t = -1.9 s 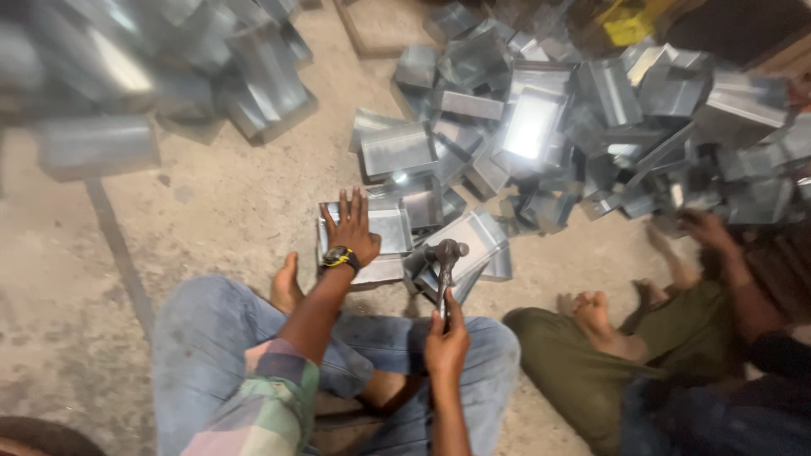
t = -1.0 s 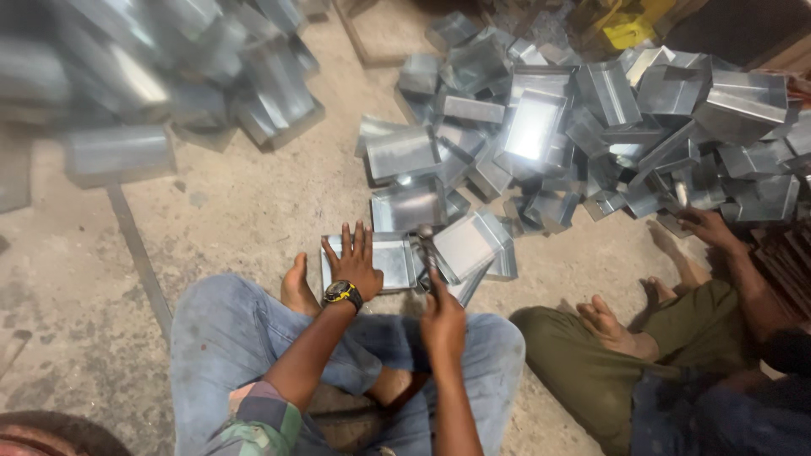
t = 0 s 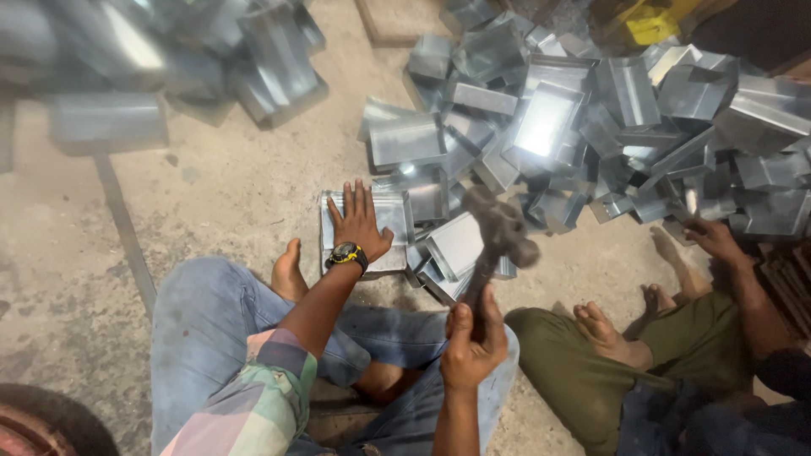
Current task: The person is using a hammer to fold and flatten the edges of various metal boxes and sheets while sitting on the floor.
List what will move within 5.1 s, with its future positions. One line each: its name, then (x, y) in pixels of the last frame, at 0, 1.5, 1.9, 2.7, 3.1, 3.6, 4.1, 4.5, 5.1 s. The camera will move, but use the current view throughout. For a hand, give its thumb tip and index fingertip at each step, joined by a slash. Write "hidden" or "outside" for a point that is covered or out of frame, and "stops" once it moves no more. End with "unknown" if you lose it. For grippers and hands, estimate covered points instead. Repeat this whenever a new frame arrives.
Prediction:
ball-peen hammer: (488, 260) (468, 247) (455, 251) (392, 249) (390, 251) (501, 247) (426, 242) (479, 257) (474, 242)
folded sheet-metal box: (365, 228) (375, 223) (374, 230) (392, 234) (392, 231) (364, 222) (366, 215) (378, 224) (358, 232)
left hand: (385, 230)/(365, 185) (368, 218)/(378, 209) (376, 236)/(376, 215) (350, 246)/(342, 234) (347, 240)/(340, 224) (362, 211)/(360, 207) (359, 214)/(360, 205) (336, 229)/(338, 211) (354, 235)/(356, 222)
right hand: (461, 307)/(485, 285) (458, 290)/(471, 269) (443, 296)/(458, 276) (393, 290)/(406, 265) (386, 286)/(399, 265) (472, 294)/(506, 260) (426, 280)/(435, 251) (468, 306)/(487, 276) (455, 271)/(470, 259)

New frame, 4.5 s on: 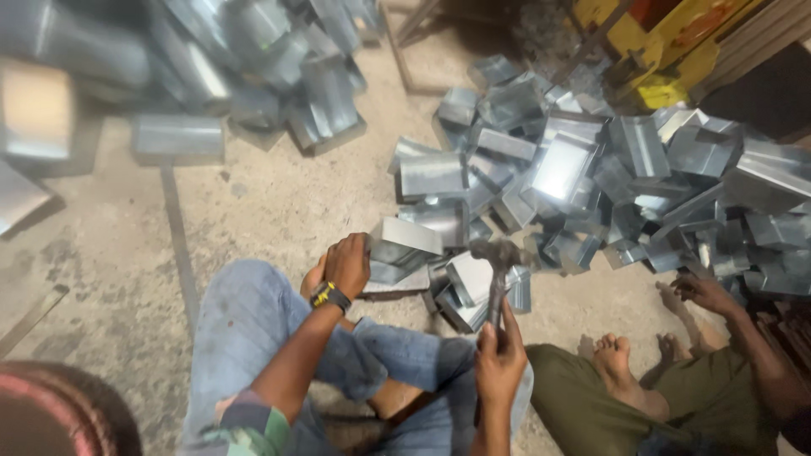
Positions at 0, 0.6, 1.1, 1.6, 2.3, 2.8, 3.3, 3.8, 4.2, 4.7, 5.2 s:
ball-peen hammer: (497, 281) (494, 264) (490, 293) (563, 329) (446, 288) (401, 281) (547, 272) (476, 272) (430, 285) (439, 294) (462, 299)
folded sheet-metal box: (403, 250) (385, 254) (388, 258) (388, 256) (401, 261) (405, 261) (399, 249) (386, 255) (401, 268) (400, 279) outside
left hand: (365, 251)/(368, 234) (381, 257)/(385, 245) (383, 259)/(387, 246) (343, 265)/(329, 237) (357, 276)/(351, 246) (362, 274)/(354, 250) (402, 236)/(403, 232) (370, 253)/(375, 231) (372, 284)/(367, 262) (364, 286)/(353, 268) outside
right hand: (485, 326)/(503, 299) (476, 290)/(490, 278) (469, 325)/(494, 305) (518, 357)/(561, 340) (426, 317)/(447, 292) (400, 316)/(415, 291) (518, 317)/(552, 288) (472, 318)/(489, 285) (424, 330)/(441, 299) (433, 332)/(449, 311) unknown

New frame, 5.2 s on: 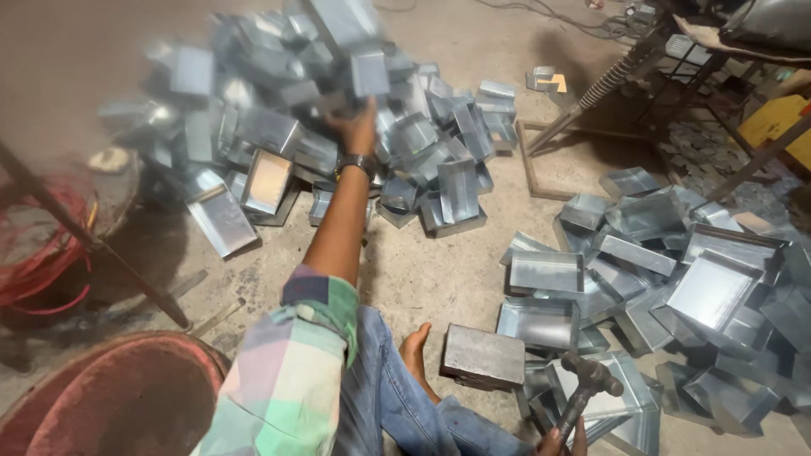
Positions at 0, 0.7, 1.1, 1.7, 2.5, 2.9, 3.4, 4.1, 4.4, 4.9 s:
ball-peen hammer: (566, 392) (603, 411) (598, 400) (585, 390) (555, 377) (601, 381) (570, 383) (585, 389) (629, 398) (581, 379)
folded sheet-metal box: (539, 323) (550, 309) (545, 294) (494, 335) (503, 326) (499, 344) (498, 351) (502, 327) (505, 318) (496, 328)
left hand: (376, 110)/(329, 120) (530, 324)/(527, 307) (534, 318)/(541, 312) (506, 372)/(504, 363) (513, 332)/(507, 300) (507, 352)/(503, 310) (501, 363)/(502, 324) (510, 344)/(505, 303) (517, 334)/(505, 305) (513, 343)/(502, 324)

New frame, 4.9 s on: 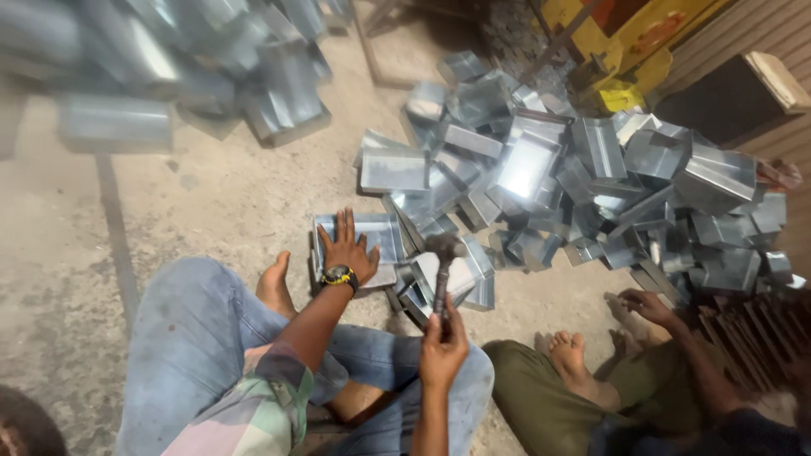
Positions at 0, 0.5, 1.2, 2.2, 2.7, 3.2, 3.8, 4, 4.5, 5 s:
ball-peen hammer: (442, 274) (404, 263) (496, 284) (433, 282) (389, 268) (437, 256) (451, 274) (475, 277) (438, 261) (466, 282)
folded sheet-metal box: (359, 241) (356, 257) (367, 260) (378, 260) (381, 260) (369, 246) (378, 248) (360, 249) stops
left hand: (376, 250)/(363, 233) (374, 268)/(358, 247) (364, 259)/(368, 247) (335, 271)/(330, 254) (334, 264)/(334, 246) (368, 233)/(370, 227) (343, 246)/(333, 217) (349, 246)/(353, 234) (357, 249)/(360, 241) (356, 250)/(361, 241)
right hand: (434, 315)/(448, 295) (404, 292)/(416, 275) (478, 324)/(492, 306) (421, 309)/(440, 290) (390, 303)/(404, 282) (432, 294)/(449, 267) (442, 314)/(459, 288) (463, 319)/(484, 292) (439, 294)/(452, 273) (447, 316)/(464, 295)

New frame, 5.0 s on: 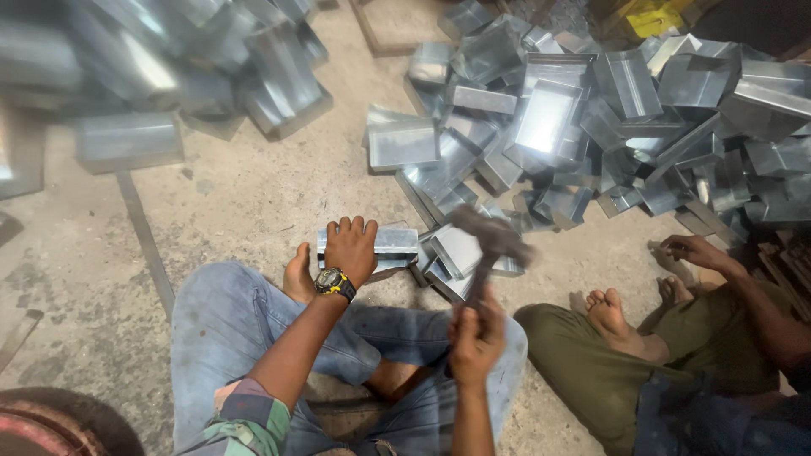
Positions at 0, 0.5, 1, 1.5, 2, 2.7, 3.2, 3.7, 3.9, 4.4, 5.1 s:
ball-peen hammer: (482, 270) (433, 263) (507, 294) (424, 262) (385, 256) (360, 272) (430, 272) (450, 274) (448, 253) (412, 273) (392, 272)
folded sheet-metal box: (369, 247) (370, 246) (380, 251) (386, 255) (391, 251) (390, 244) (390, 247) outside hidden hidden hidden
rectangular steel anvil block: (374, 275) (374, 275) (374, 275) (374, 275) (374, 275) (374, 275) (374, 275) (374, 275) (374, 275) (373, 266) (365, 256)
left hand: (365, 244)/(369, 234) (372, 248)/(372, 233) (333, 263)/(329, 245) (346, 266)/(338, 248) (345, 261)/(339, 243) (343, 262)/(337, 246) (350, 263)/(335, 252) (180, 78)/(168, 80) (262, 157)/(252, 154) (339, 225)/(328, 232) (314, 239)/(314, 246)
right hand: (464, 307)/(480, 283) (439, 302)/(450, 277) (473, 334)/(503, 306) (416, 312)/(435, 275) (400, 288)/(399, 254) (381, 309)/(382, 278) (426, 310)/(440, 285) (446, 304)/(460, 280) (442, 297)/(455, 279) (413, 308)/(422, 290) (396, 301)/(402, 290)

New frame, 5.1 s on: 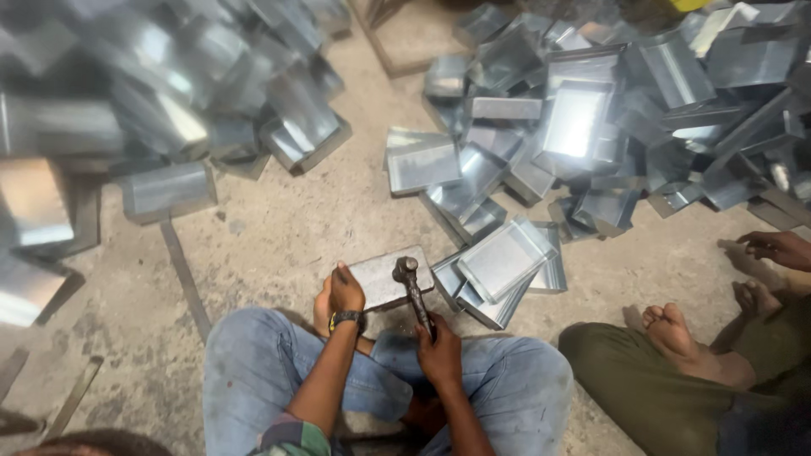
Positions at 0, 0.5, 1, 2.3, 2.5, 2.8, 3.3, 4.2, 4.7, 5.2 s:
ball-peen hammer: (414, 294) (413, 299) (479, 297) (502, 290) (456, 281) (448, 287) (462, 269) (496, 284) (467, 283) (458, 282)
folded sheet-metal box: (506, 258) (506, 258) (510, 263) (395, 252) (389, 245) (389, 253) (398, 280) (405, 247) (392, 253) (394, 263)
left hand: (343, 264)/(345, 270) (349, 251)/(351, 254) (463, 278)/(455, 280) (403, 257)/(385, 220) (401, 257)/(384, 220) (404, 268)/(387, 226) (411, 296)/(393, 246) (409, 264)/(386, 221) (400, 270)/(379, 240) (401, 278)/(381, 250)
right hand: (420, 323)/(427, 311) (414, 331)/(421, 319) (469, 331)/(468, 325) (474, 322)/(478, 307) (455, 309)/(459, 299) (452, 318)/(456, 306) (458, 296)/(460, 278) (488, 321)/(493, 301) (464, 310)/(467, 298) (461, 310)/(470, 297)

